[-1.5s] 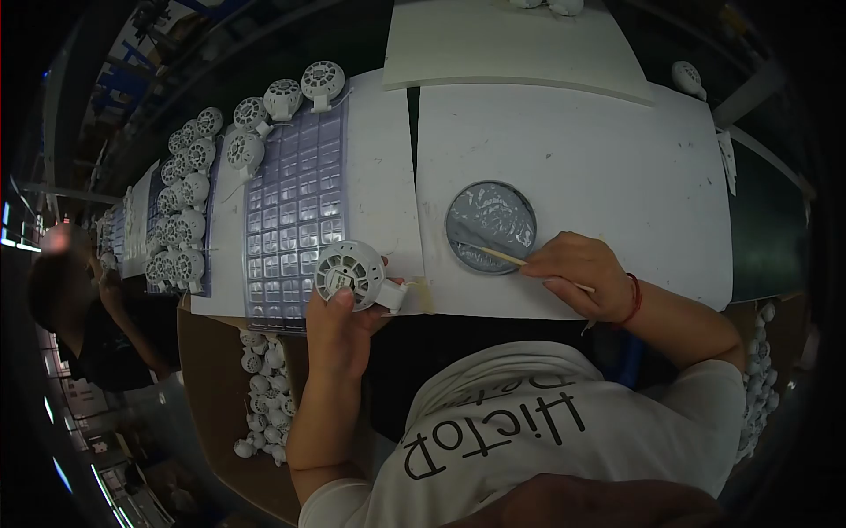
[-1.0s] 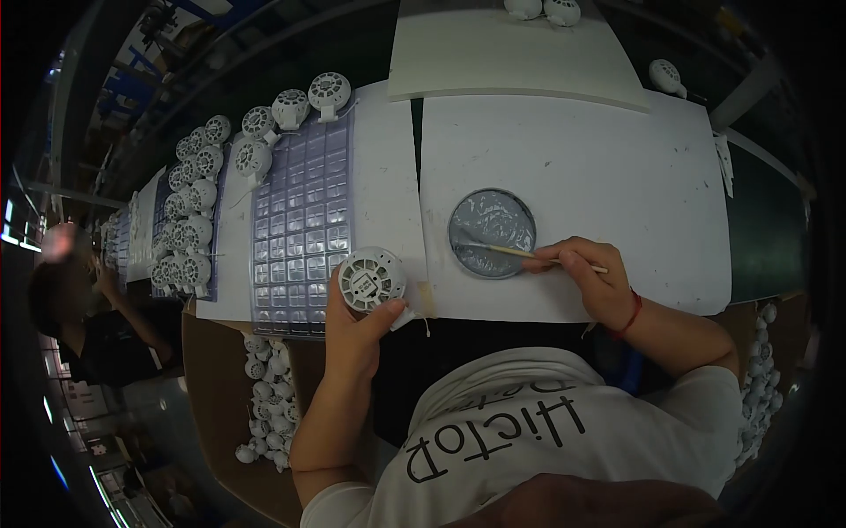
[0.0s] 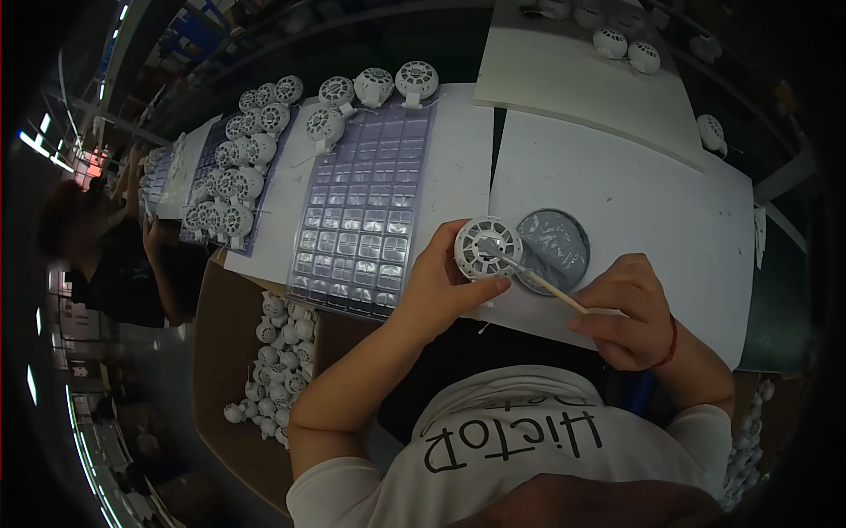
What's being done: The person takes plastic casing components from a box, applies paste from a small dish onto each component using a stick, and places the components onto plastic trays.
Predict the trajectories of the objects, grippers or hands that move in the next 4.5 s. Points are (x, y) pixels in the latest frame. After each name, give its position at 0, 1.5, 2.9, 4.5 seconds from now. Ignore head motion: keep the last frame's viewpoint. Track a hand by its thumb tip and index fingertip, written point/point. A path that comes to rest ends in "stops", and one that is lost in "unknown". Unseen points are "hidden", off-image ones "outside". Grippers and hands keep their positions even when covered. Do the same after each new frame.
wooden-handled paste brush: (545, 285) (596, 171) (585, 283) (593, 194)
white round plastic casing: (488, 248) (363, 120) stops
white round plastic casing: (711, 132) (554, 250) (447, 256) (404, 114)
left hand: (500, 283)/(481, 226) (534, 287)/(532, 199) (461, 285)/(441, 237) (417, 131)/(373, 102)
right hand: (596, 328)/(577, 323) (589, 280)/(591, 204) (608, 301)/(590, 287) (633, 259)/(612, 238)

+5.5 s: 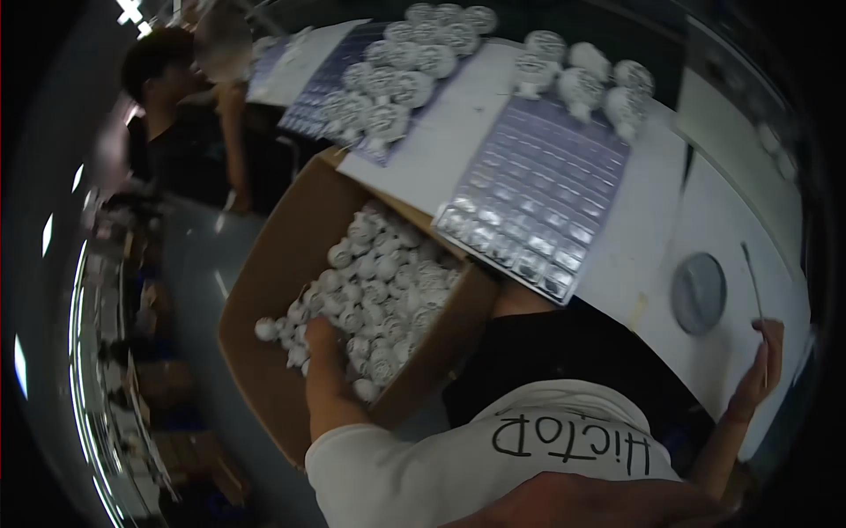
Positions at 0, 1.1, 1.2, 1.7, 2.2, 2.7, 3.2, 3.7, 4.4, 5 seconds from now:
wooden-handled paste brush: (755, 293) (721, 334) (727, 333) (747, 320) (699, 339) (750, 305) hidden hidden (811, 264) (777, 331)
white round plastic casing: hidden (383, 216) (426, 220) (641, 269) (659, 281) (595, 187) (496, 108) (514, 117) (537, 110) (534, 108)
white round plastic casing: hidden hidden hidden hidden hidden hidden hidden hidden (805, 243) (788, 281)
left hand: (338, 334)/(324, 322) (383, 224)/(388, 203) (440, 240)/(428, 206) (656, 314)/(658, 243) (671, 331)/(676, 260) (615, 220)/(588, 169) (515, 121)/(490, 98) (530, 137)/(489, 92) (533, 142)/(498, 103) (554, 133)/(510, 90)
right hand: (764, 344)/(759, 326) (730, 345)/(720, 339) (732, 348)/(726, 342) (740, 369)/(745, 361) (712, 386)/(712, 380) (749, 359)/(746, 353) unknown

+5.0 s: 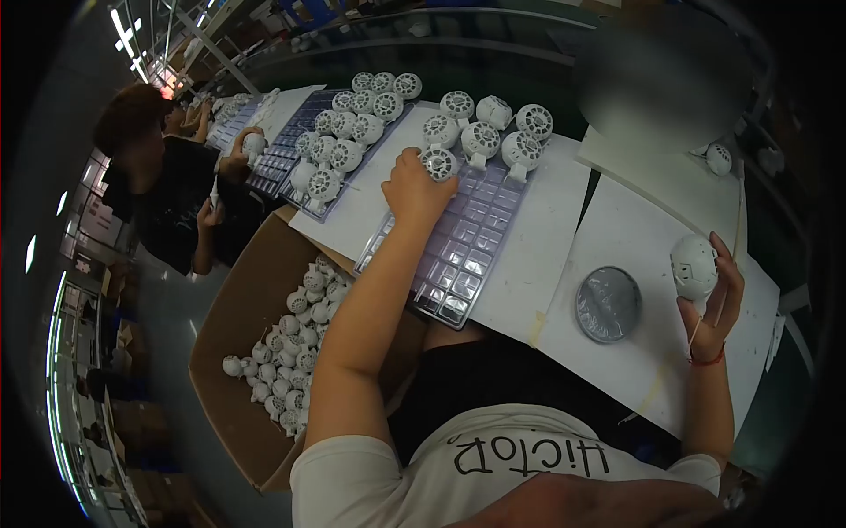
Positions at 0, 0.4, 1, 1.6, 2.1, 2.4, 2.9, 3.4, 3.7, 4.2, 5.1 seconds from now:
wooden-handled paste brush: (699, 321) (705, 318) (664, 276) (634, 342) (631, 348) (641, 336) (592, 350) (645, 321) (650, 314) (668, 318) (656, 316)
white round plastic casing: (438, 164) (419, 161) stops
white round plastic casing: (694, 267) (695, 268) (616, 329) (535, 286) (534, 292) (544, 303) (563, 305) (492, 196) (465, 171) stops
left hand: (451, 183)/(413, 152) (424, 180)/(403, 143) (611, 361)/(614, 281) (527, 299)/(517, 273) (536, 323)/(521, 268) (545, 337)/(541, 274) (570, 339)/(566, 280) (508, 218)/(473, 179) (473, 189)/(444, 160) (300, 205)/(280, 195) (321, 389)/(329, 392)
right hand: (680, 302)/(716, 259) (683, 309)/(719, 258) (600, 379)/(644, 318) (638, 363)/(633, 348) (633, 359)/(624, 349) (652, 350)/(642, 339) (609, 380)/(606, 371) (657, 361)/(646, 350) (662, 352)/(654, 341) (681, 349)/(673, 323) (668, 345)/(660, 327)

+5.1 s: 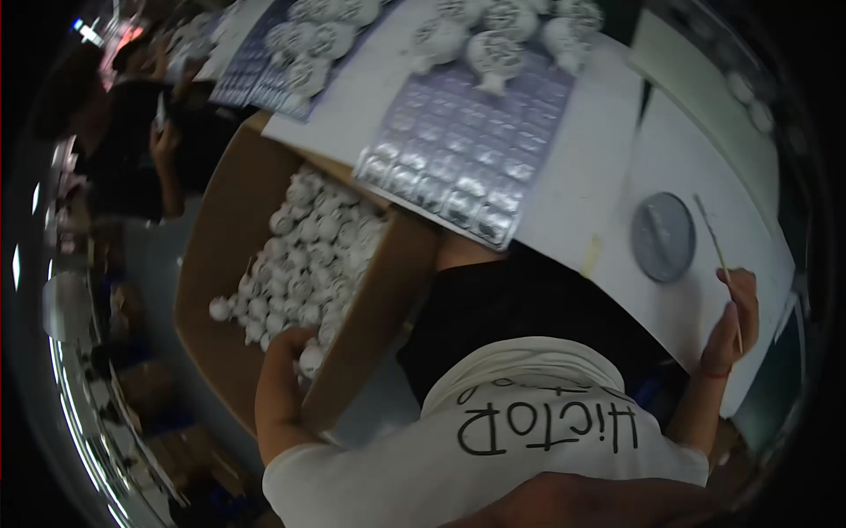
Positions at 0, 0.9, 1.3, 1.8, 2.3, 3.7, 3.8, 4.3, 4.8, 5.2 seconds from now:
wooden-handled paste brush: (723, 267) (692, 299) (694, 294) (685, 313) (710, 278) (678, 329) (680, 333) (721, 337) (719, 302) (708, 208)
white round plastic casing: (312, 359) (450, 190) (613, 222) (640, 242) (666, 298) (619, 258) (621, 257) (647, 285) (649, 273) (683, 270)
left hand: (320, 320)/(328, 320) (428, 227)/(388, 150) (597, 261)/(563, 166) (637, 289)/(637, 199) (645, 333)/(662, 254) (616, 298)/(614, 206) (622, 302)/(618, 206) (641, 327)/(649, 227) (642, 324)/(646, 219) (632, 324)/(633, 221)
right hand: (731, 302)/(727, 281) (695, 310)/(689, 305) (705, 297)/(695, 294) (692, 340)/(697, 339) (680, 316)/(699, 315) (679, 362)/(670, 363) (685, 362)/(677, 364) (726, 373)/(709, 388) (702, 353)/(709, 346) (665, 310)/(704, 245)

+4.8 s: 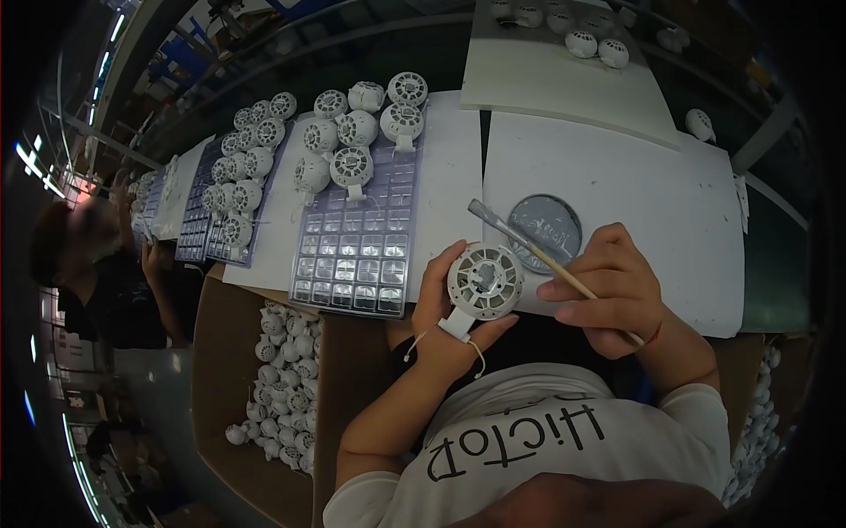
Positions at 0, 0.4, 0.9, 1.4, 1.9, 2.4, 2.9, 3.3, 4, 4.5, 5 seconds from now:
wooden-handled paste brush: (555, 267) (498, 202) (602, 93) (702, 93) (587, 155) (586, 265) (584, 274) (601, 246) (568, 300) (593, 228) (596, 217)
white round plastic casing: (485, 281) (505, 264) (407, 166) (394, 164) stops
white round plastic casing: (699, 124) (699, 124) (699, 124) (697, 117) (567, 223) (448, 272) (454, 283) (478, 273) (494, 265) (289, 208) (302, 215)
left hand: (514, 321)/(461, 243) (479, 328)/(463, 248) (397, 193)/(398, 196) (377, 191)/(370, 195) (567, 257)/(535, 173) (473, 291)/(430, 243) (477, 303)/(445, 262) (505, 299)/(465, 241) (518, 294)/(481, 237) (315, 210)/(288, 207) (246, 251)/(225, 253)
right hand: (574, 316)/(555, 310) (515, 302)/(493, 237) (595, 167)/(590, 112) (696, 128)/(699, 100) (583, 252)/(582, 163) (610, 289)/(596, 278) (603, 283)/(588, 279) (623, 258)/(603, 253) (595, 319)/(575, 315) (622, 271)/(605, 264) (626, 250)/(603, 234)

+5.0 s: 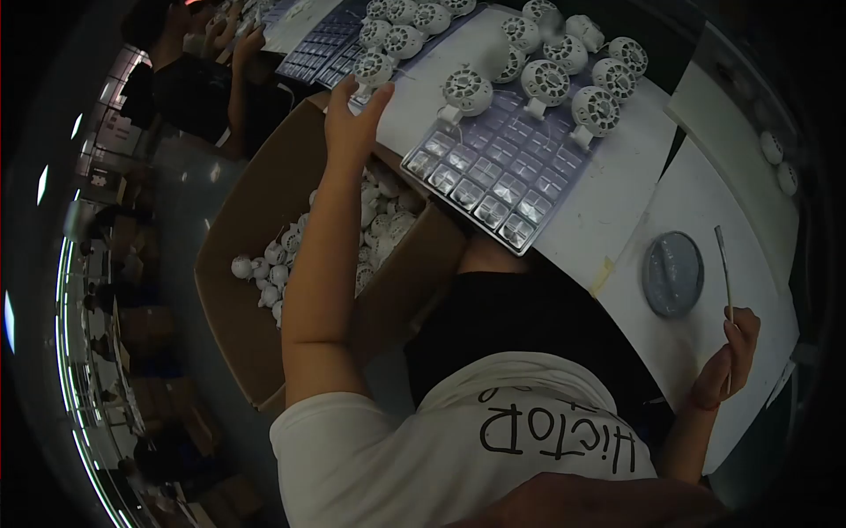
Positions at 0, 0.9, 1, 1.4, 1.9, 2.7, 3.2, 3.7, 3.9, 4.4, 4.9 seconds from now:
wooden-handled paste brush: (730, 304) (703, 325) (702, 333) (689, 336) (700, 325) (657, 350) (671, 270) (686, 220) (726, 248) (732, 271) (736, 289)
white round plastic casing: hidden hidden hidden (319, 190) (584, 269) (617, 270) (635, 317) (589, 200) (519, 124) (513, 118) (513, 118)
left hand: (387, 91)/(354, 83) (328, 288)/(323, 272) (295, 269)/(308, 258) (303, 200)/(323, 178) (587, 306)/(555, 216) (620, 313)/(607, 232) (608, 362)/(621, 267) (553, 214)/(555, 209) (499, 140)/(499, 147) (350, 192)/(343, 198) (331, 314)/(331, 325)
right hand: (728, 348)/(726, 322) (712, 351)/(709, 339) (710, 355)/(708, 345) (695, 357)/(694, 349) (712, 337)/(707, 330) (664, 382)/(661, 376) (632, 348)/(665, 309) (648, 319)/(676, 270) (674, 331)/(704, 288) (689, 341)/(713, 299) (729, 337)/(729, 308)

